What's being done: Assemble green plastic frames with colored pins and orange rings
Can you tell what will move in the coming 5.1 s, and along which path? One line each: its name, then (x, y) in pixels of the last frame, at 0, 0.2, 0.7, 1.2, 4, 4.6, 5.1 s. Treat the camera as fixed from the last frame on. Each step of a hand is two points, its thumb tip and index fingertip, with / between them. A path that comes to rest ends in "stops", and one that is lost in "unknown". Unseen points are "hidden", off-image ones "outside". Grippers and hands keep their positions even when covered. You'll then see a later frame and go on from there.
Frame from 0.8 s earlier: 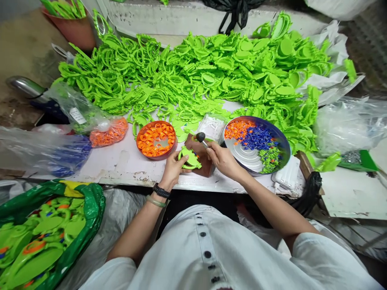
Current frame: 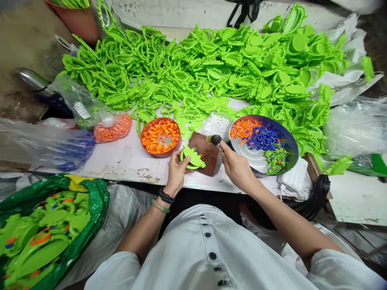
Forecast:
small hammer with black handle: (220, 145) (202, 142) (211, 148) (221, 155) stops
green plastic toy assembly: (193, 158) (158, 165) (150, 165) (191, 158) hidden hidden hidden
green plastic frame: hidden hidden hidden hidden (178, 90) (173, 138) (198, 143)
green oval disc: hidden hidden hidden hidden hidden (195, 114) (206, 141)
left hand: (192, 157)/(183, 152) (154, 161)/(151, 156) (144, 161)/(147, 159) (195, 157)/(194, 155) (175, 94)/(178, 89) (175, 133)/(169, 131) (203, 143)/(192, 133)
right hand: (221, 157)/(217, 143) (195, 145)/(189, 140) (165, 139)/(164, 137) (191, 156)/(186, 150) (207, 124)/(201, 124) (193, 119)/(194, 123) (207, 147)/(208, 135)

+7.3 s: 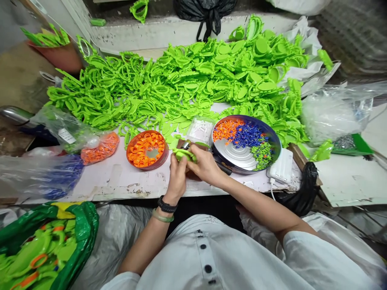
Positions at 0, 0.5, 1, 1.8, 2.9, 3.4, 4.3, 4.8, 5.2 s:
green plastic frame: (184, 155) (182, 161) (190, 159) (196, 170) (209, 160) (217, 159) (218, 158) (216, 160) (208, 157)
green oval disc: (186, 154) (181, 159) (188, 158) hidden (210, 159) (217, 158) (220, 160) (217, 161) (209, 157)
white plastic pin: hidden hidden hidden (190, 153) (201, 150) (208, 147) (210, 146) (207, 149) (198, 147)
left hand: (184, 155)/(182, 152) (172, 152)/(179, 149) (182, 151)/(185, 143) (193, 156)/(195, 146) (205, 154)/(208, 148) (213, 149)/(218, 147) (223, 148)/(215, 147) (219, 148)/(212, 150) (210, 145)/(205, 147)
right hand: (184, 164)/(183, 161) (197, 136)/(194, 136) (196, 132)/(193, 127) (194, 156)/(190, 157) (245, 148)/(246, 150) (221, 144)/(221, 149) (215, 144)/(218, 147) (222, 141)/(221, 145) (230, 141)/(228, 143)

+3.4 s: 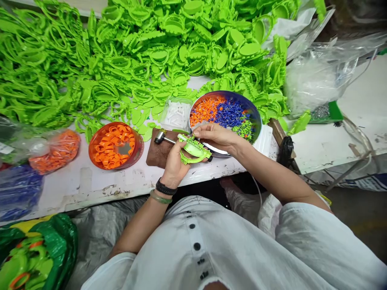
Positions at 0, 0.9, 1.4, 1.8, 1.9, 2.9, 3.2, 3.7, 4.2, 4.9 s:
green plastic frame: (193, 150) (193, 151) (191, 153) (183, 149) (184, 147) (181, 147) (179, 148) (176, 145) (179, 147) (162, 147)
green oval disc: (193, 149) (195, 153) (193, 154) (184, 149) (185, 147) hidden hidden hidden (181, 148) (165, 147)
white plastic pin: (183, 138) (182, 138) (180, 141) (170, 139) (171, 138) (168, 138) (167, 141) (166, 139) (166, 138) hidden
blue pin: hidden hidden hidden hidden hidden hidden hidden (216, 125) (181, 136) (166, 140)
orange pin: hidden hidden hidden hidden (207, 125) (188, 137) (186, 139) (182, 138) hidden hidden
left hand: (188, 140)/(194, 136) (197, 139)/(190, 137) (193, 139)/(187, 141) (183, 136)/(180, 138) (182, 135)/(179, 137) (189, 140)/(178, 134) (189, 143)/(174, 138) (183, 137)/(174, 134) (180, 142)/(174, 136) (163, 137)/(157, 134)
right hand: (193, 136)/(196, 140) (188, 135)/(194, 136) (197, 129)/(197, 133) (210, 125)/(208, 126) (209, 125)/(207, 128) (189, 139)/(190, 139) (189, 141)/(187, 142) (218, 127)/(216, 129) (183, 136)/(182, 137) (178, 101)/(174, 96)

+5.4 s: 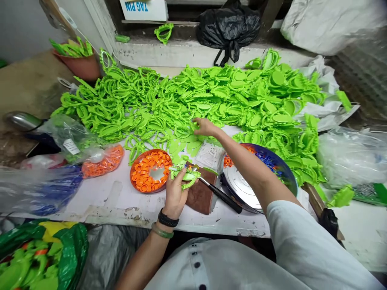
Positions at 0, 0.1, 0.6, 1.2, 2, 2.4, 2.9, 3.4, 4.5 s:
small hammer with black handle: (213, 188) (213, 188) (213, 188) (213, 188) (206, 182) (202, 184) (219, 194) (209, 193) (209, 193)
green plastic frame: (186, 176) (184, 176) (181, 179) (192, 186) (184, 197) (188, 195) (187, 195) (110, 210) (183, 205)
green oval disc: (188, 176) (186, 177) (180, 177) hidden hidden hidden hidden hidden hidden
green plastic cover shell: hidden hidden hidden (196, 178) (185, 194) (188, 193) (188, 193) (111, 206) (184, 207)
blue pin: (197, 175) (194, 174) (184, 170) hidden hidden hidden hidden hidden hidden
left hand: (189, 168)/(181, 164) (186, 169)/(179, 167) (167, 168)/(177, 165) (172, 171)/(190, 167) (186, 194)/(178, 187) (190, 190)/(181, 187) (190, 192)/(181, 189) (105, 207)/(103, 197) (188, 203)/(189, 192)
right hand: (193, 135)/(191, 123) (188, 129)/(187, 118) (184, 144)/(180, 140) (198, 186)/(193, 176) (207, 185)/(207, 184) (206, 190)/(196, 175) (221, 206)/(211, 187) (152, 172)/(155, 175) (186, 204)/(179, 185)

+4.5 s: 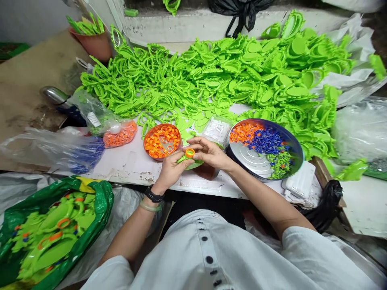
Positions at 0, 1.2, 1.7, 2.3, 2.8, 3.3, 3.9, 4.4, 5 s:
green plastic frame: (190, 161) (196, 170) (194, 166) hidden hidden hidden hidden hidden hidden
green plastic cover shell: (190, 163) (196, 171) (195, 168) hidden hidden hidden hidden hidden hidden
green plastic frame: hidden hidden hidden hidden hidden hidden (209, 165) (209, 164) (200, 157)
green oval disc: hidden hidden hidden hidden hidden hidden (199, 137) (220, 137) (207, 154)
left hand: (194, 160)/(195, 153) (198, 166)/(196, 166) (197, 160)/(194, 152) unknown
right hand: (192, 157)/(187, 145) (196, 162)/(187, 160) (198, 163)/(194, 158) (207, 155)/(200, 152) (208, 130)/(204, 133) (188, 124)/(190, 124) (199, 140)/(201, 140) (223, 136)/(225, 136) (205, 155)/(207, 156)

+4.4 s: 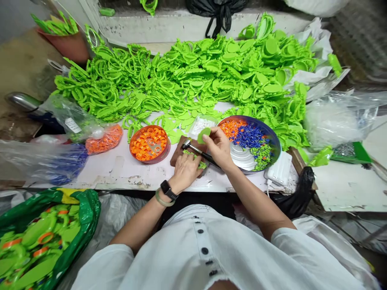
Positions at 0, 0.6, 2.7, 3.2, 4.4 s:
green plastic frame: (197, 162) (185, 156) (193, 146) (184, 148) (203, 154)
green oval disc: (204, 135) (193, 153) (191, 145) (185, 148) hidden
left hand: (201, 169)/(200, 162) (182, 150)/(183, 148) (191, 147)/(190, 142) (180, 143)/(183, 142) (200, 145)/(202, 136)
right hand: (206, 134)/(208, 134) (190, 154)/(193, 154) (191, 152)/(193, 147) (185, 159)/(181, 143) (201, 142)/(198, 142)

